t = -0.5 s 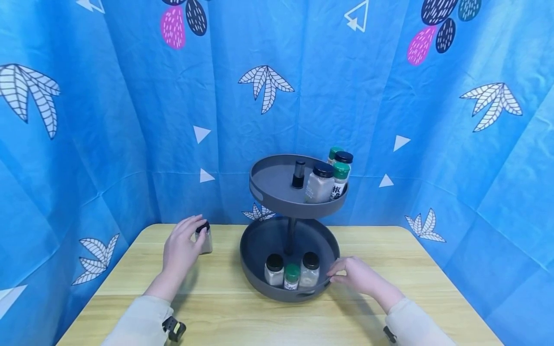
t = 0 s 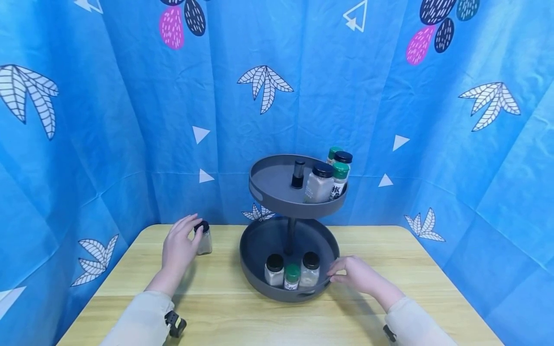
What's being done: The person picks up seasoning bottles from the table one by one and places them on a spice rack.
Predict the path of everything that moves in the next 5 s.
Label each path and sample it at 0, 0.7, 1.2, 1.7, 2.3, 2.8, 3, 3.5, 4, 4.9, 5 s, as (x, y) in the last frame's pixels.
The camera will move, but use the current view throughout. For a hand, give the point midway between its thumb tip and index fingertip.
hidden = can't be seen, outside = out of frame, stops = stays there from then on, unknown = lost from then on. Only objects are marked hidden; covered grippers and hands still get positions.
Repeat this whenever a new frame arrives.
black-capped clear seasoning jar: (203, 238) (203, 238) (205, 238) (206, 238) (206, 238) (206, 240) (206, 242) (207, 245) (211, 248) (220, 251) (221, 251)
left hand: (197, 224) (200, 222) (202, 223) (207, 223) (205, 225) (205, 228) (205, 229) (206, 233) (210, 236) (220, 239) (221, 239)

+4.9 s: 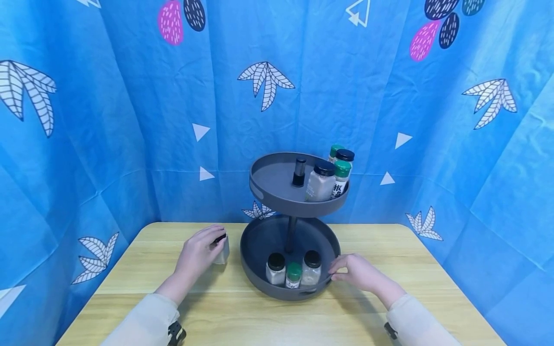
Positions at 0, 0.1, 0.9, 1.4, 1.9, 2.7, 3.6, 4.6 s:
black-capped clear seasoning jar: (221, 250) (222, 250) (237, 249) (246, 248) (255, 248) (259, 256) (260, 262) (260, 262)
left hand: (221, 237) (222, 237) (237, 237) (245, 237) (255, 238) (261, 246) (264, 258) (264, 259)

